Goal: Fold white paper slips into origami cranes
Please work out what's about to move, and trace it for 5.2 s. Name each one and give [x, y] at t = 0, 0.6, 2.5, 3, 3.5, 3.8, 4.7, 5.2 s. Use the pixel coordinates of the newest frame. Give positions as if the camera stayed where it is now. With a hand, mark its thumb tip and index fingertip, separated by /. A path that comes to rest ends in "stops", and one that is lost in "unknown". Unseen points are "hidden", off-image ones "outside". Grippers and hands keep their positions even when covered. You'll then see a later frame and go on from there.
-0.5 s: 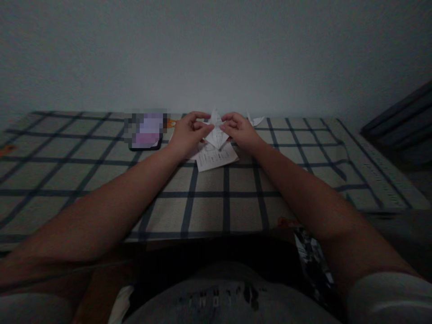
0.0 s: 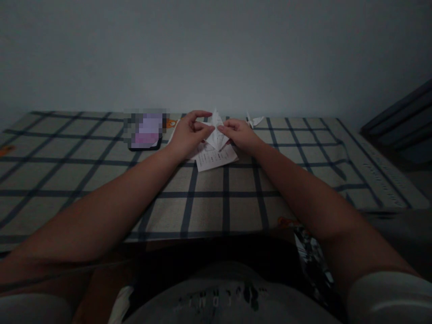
partly folded white origami paper: [217, 131] [216, 134] [216, 130] [216, 128] [214, 126] [215, 125] stops
left hand: [214, 130]/[211, 116] [215, 132]/[209, 138] [213, 125]/[209, 135] [214, 124]/[209, 134] [211, 120]/[207, 132] [214, 122]/[211, 134] [218, 131]/[213, 140] [220, 136]/[215, 143]

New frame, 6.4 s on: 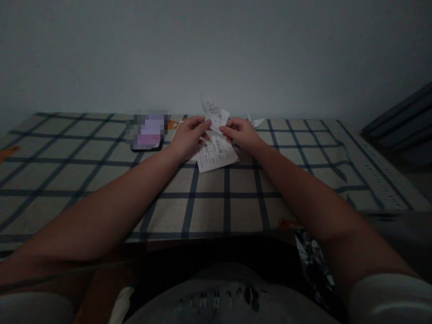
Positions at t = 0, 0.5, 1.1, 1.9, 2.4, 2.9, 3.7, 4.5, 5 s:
partly folded white origami paper: [216, 121] [209, 128] [208, 131] [206, 129] [213, 135] [215, 136] [216, 135] [208, 127] [209, 130]
left hand: [212, 120]/[207, 123] [211, 118]/[212, 120] [208, 122]/[211, 122] [207, 125]/[203, 110] [211, 120]/[218, 127] [214, 134]/[217, 133] [217, 132]/[215, 134] [212, 124]/[212, 125] [215, 126]/[213, 129]
right hand: [218, 128]/[226, 132] [218, 139]/[220, 139] [218, 138]/[216, 139] [216, 141]/[213, 138] [221, 132]/[219, 134] [222, 130]/[220, 131] [218, 130]/[225, 138] [218, 127]/[215, 128] [216, 133]/[214, 127]

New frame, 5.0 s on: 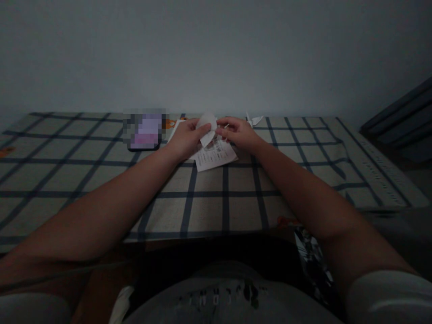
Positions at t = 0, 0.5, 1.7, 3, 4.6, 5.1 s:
right hand: [214, 132]/[212, 126] [215, 133]/[215, 132] [215, 125]/[220, 132] [214, 134]/[213, 131] [215, 136]/[217, 132] [216, 138]/[217, 136]

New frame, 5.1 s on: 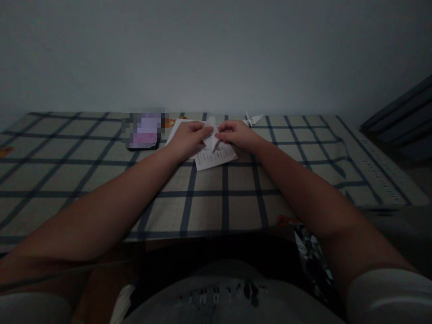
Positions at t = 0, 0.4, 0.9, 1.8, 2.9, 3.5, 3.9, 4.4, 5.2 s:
right hand: [216, 137]/[217, 135] [216, 136]/[218, 134] [214, 135]/[218, 134] [214, 129]/[217, 132] [216, 126]/[220, 130] [213, 123]/[219, 125] [212, 128]/[218, 127] [215, 127]/[219, 129] [210, 128]/[218, 125]

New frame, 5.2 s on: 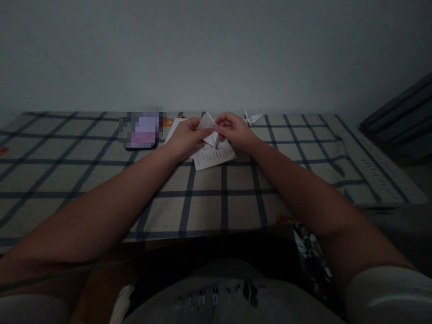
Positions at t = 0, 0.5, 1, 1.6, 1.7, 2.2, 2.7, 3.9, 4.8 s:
left hand: [216, 130]/[211, 129] [210, 126]/[205, 120] [211, 127]/[201, 108] [211, 124]/[199, 106] [212, 124]/[198, 105] [210, 122]/[198, 105] [212, 126]/[198, 105] [210, 128]/[201, 108] [215, 129]/[208, 117]
right hand: [208, 128]/[217, 124] [210, 127]/[216, 134] [210, 127]/[217, 135] [211, 129]/[216, 136] [211, 130]/[215, 136] [211, 130]/[216, 135] [210, 133]/[216, 140] [210, 130]/[215, 134] [210, 126]/[216, 127]

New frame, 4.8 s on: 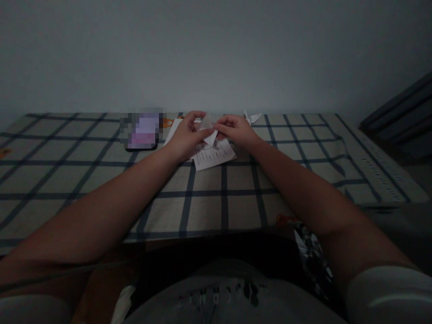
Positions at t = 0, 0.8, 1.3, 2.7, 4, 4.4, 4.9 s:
partly folded white origami paper: [209, 131] [215, 124] [215, 128] [214, 135] [214, 129] stops
left hand: [214, 130]/[207, 117] [211, 118]/[215, 126] [216, 124]/[212, 130] [213, 125]/[212, 135] [214, 126]/[212, 130] stops
right hand: [209, 126]/[216, 127] [215, 120]/[225, 122] [213, 125]/[222, 126] [216, 119]/[219, 121] [211, 120]/[219, 126] [211, 122]/[219, 127] [209, 126]/[217, 128]

